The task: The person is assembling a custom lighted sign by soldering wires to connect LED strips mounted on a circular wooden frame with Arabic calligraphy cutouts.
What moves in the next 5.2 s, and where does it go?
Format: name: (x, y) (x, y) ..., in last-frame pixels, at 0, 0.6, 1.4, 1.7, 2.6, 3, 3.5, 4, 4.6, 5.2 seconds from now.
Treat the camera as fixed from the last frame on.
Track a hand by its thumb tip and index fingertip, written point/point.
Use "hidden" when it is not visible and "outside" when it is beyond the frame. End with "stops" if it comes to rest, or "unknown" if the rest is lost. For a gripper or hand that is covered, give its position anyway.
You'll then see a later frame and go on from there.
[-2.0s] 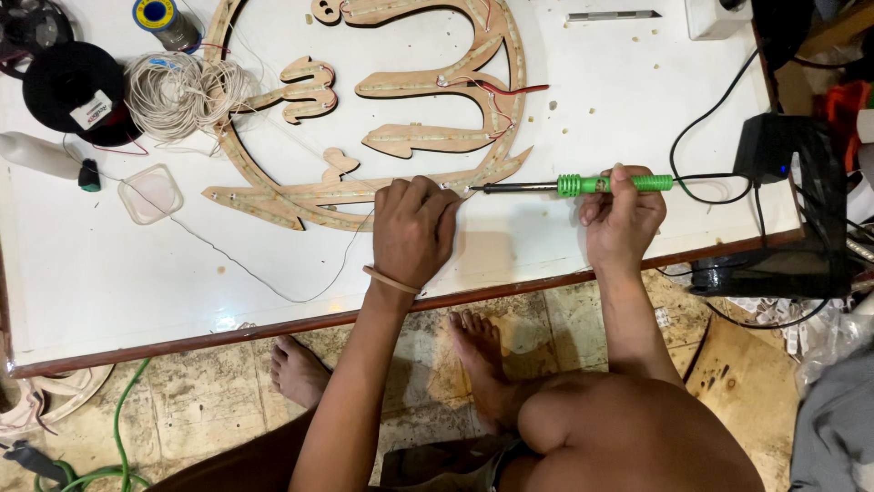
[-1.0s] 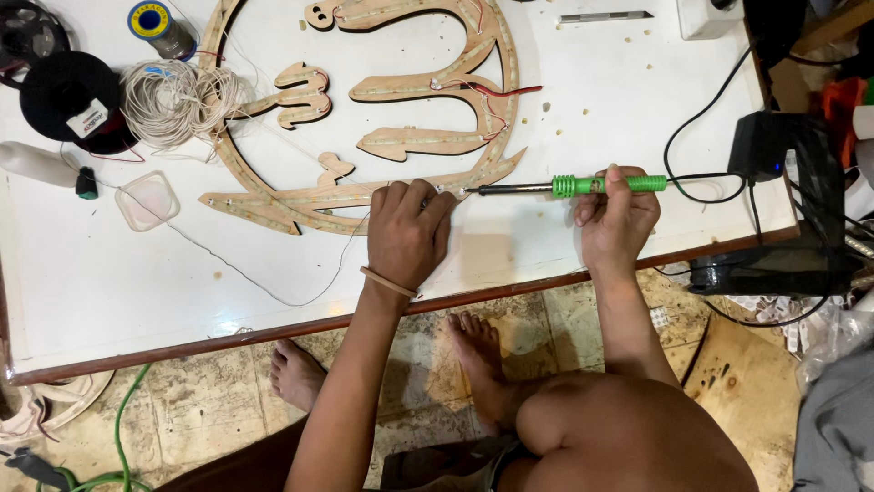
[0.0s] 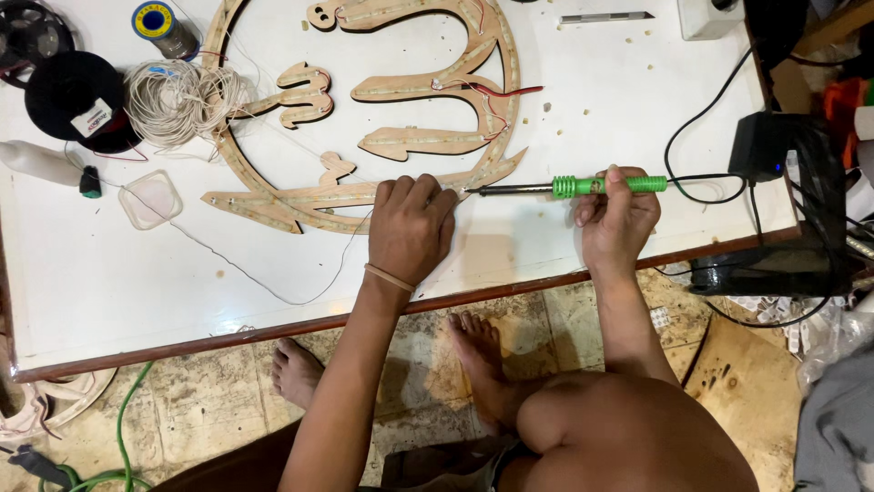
green soldering iron: (568, 186) (568, 187) (569, 188) (569, 188) (569, 188) (570, 186) (568, 186) (571, 186) (584, 174) (638, 50)
right hand: (609, 169)/(600, 179) (608, 170)/(600, 180) (610, 170)/(602, 180) (611, 170)/(603, 180) (609, 170)/(601, 180) (610, 170)/(602, 180) (610, 169)/(602, 179) (612, 168)/(603, 179) (630, 164)/(617, 173) (681, 67)/(649, 78)

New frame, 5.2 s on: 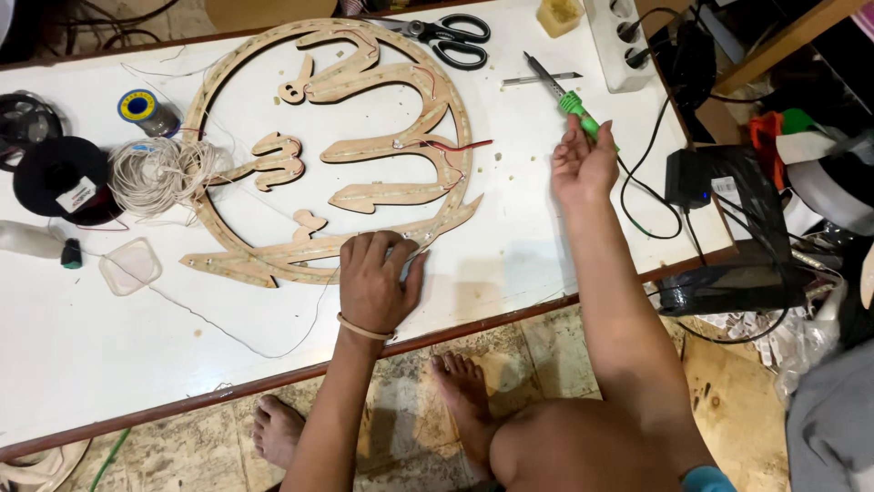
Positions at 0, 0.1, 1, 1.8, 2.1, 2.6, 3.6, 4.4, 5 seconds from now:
black wire spool with white label: (66, 179) (66, 179) (66, 179) (66, 179) (66, 179) (66, 179) (73, 212) (91, 224) (135, 238)
thin red wire: (107, 228) (107, 228) (107, 228) (107, 228) (107, 228) hidden hidden hidden (120, 188)
thin gray solder wire: (257, 350) (257, 351) (250, 355) (235, 340) (244, 346) (273, 359) stops
left hand: (422, 252)/(414, 248) (423, 253)/(415, 248) (330, 251)/(346, 242) (307, 245)/(303, 243) (314, 235)/(310, 235) (154, 222)/(142, 213) (163, 178)/(157, 189) (177, 243)/(178, 250) (97, 165)/(120, 173)
right hand: (608, 117)/(584, 127) (607, 117)/(582, 126) (488, 191)/(489, 181) (451, 224)/(452, 208) (452, 222)/(454, 207) (451, 222)/(453, 206) (442, 226)/(447, 209) (458, 220)/(457, 207) (461, 218)/(458, 205)

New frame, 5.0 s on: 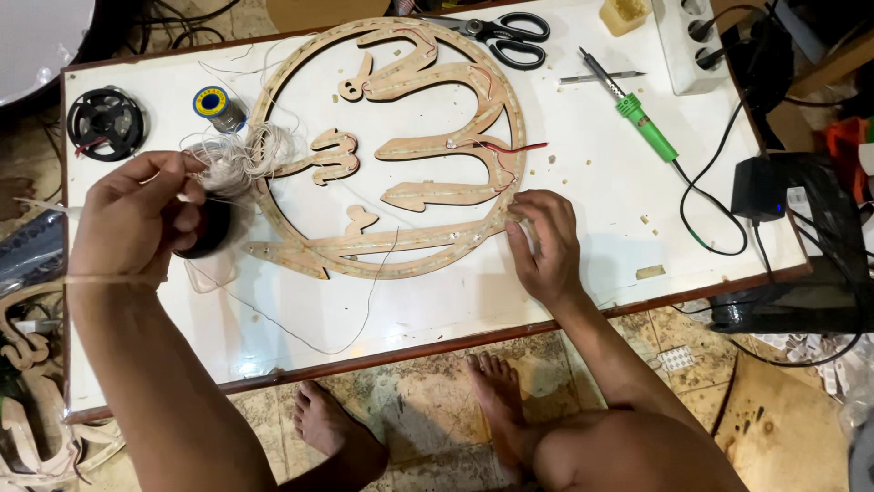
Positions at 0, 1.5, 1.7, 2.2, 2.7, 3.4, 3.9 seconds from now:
thin red wire: (195, 180) (330, 222) (322, 248) (325, 258) stops
left hand: (176, 158)/(195, 166) (469, 233)/(462, 221) (471, 232)/(468, 230) (469, 230)/(471, 235) (468, 232)/(475, 233) (464, 230)/(470, 231) (464, 228)/(463, 237)
right hand: (511, 221)/(509, 208) (487, 232)/(482, 225) (483, 232)/(482, 227) (480, 232)/(483, 223) (476, 236)/(497, 221) (484, 256)/(507, 251) (478, 241)/(479, 226)

